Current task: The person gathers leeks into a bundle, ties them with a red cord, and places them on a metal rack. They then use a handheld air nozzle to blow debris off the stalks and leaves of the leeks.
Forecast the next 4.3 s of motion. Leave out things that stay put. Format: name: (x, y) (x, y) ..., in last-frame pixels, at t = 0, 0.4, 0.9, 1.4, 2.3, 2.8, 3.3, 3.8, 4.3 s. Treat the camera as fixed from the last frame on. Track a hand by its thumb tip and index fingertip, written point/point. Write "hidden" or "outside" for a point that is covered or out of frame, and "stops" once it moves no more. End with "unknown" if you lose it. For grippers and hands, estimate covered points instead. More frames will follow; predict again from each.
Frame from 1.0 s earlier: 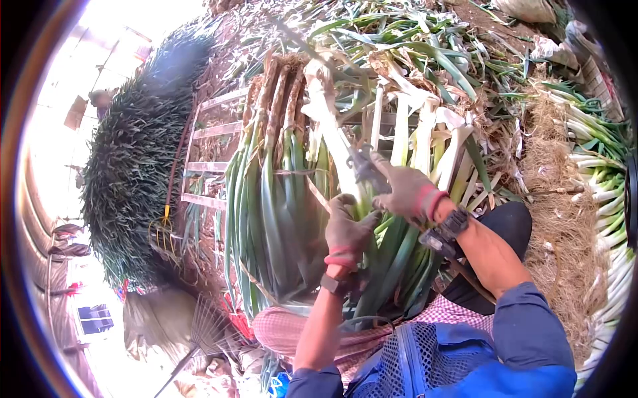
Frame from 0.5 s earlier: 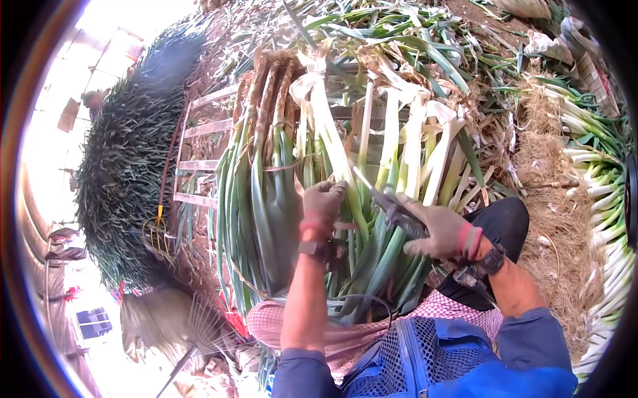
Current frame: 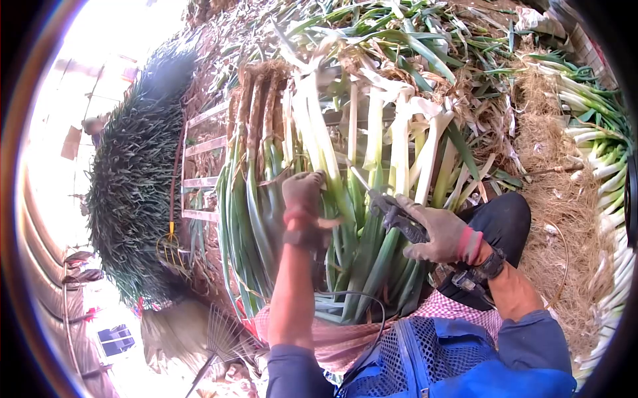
handheld air nozzle: (395, 214) (401, 212) (399, 215) (337, 192) (316, 99) (353, 185) (355, 162) (371, 157) (530, 146)
peeled white-stalked leek: (334, 177) (334, 177) (338, 169) (309, 174) (309, 142) (312, 157) (332, 182) (340, 186) (339, 144)
pale leek with green leaves: (315, 157) (246, 137) hidden hidden hidden hidden hidden hidden hidden
left hand: (321, 165)/(320, 172) (233, 117)/(240, 122) (346, 180)/(334, 176) (332, 197)/(332, 189) (321, 158)/(306, 153) (328, 174)/(315, 171) (346, 210)/(328, 205) (350, 215)/(333, 210) (356, 156)/(321, 139)
right hand: (409, 248)/(402, 192) (413, 248)/(409, 190) (411, 245)/(407, 191) (351, 219)/(347, 175) (325, 120)/(327, 96) (367, 216)/(363, 166) (364, 192)/(364, 141) (379, 187)/(382, 140) (520, 170)/(533, 132)

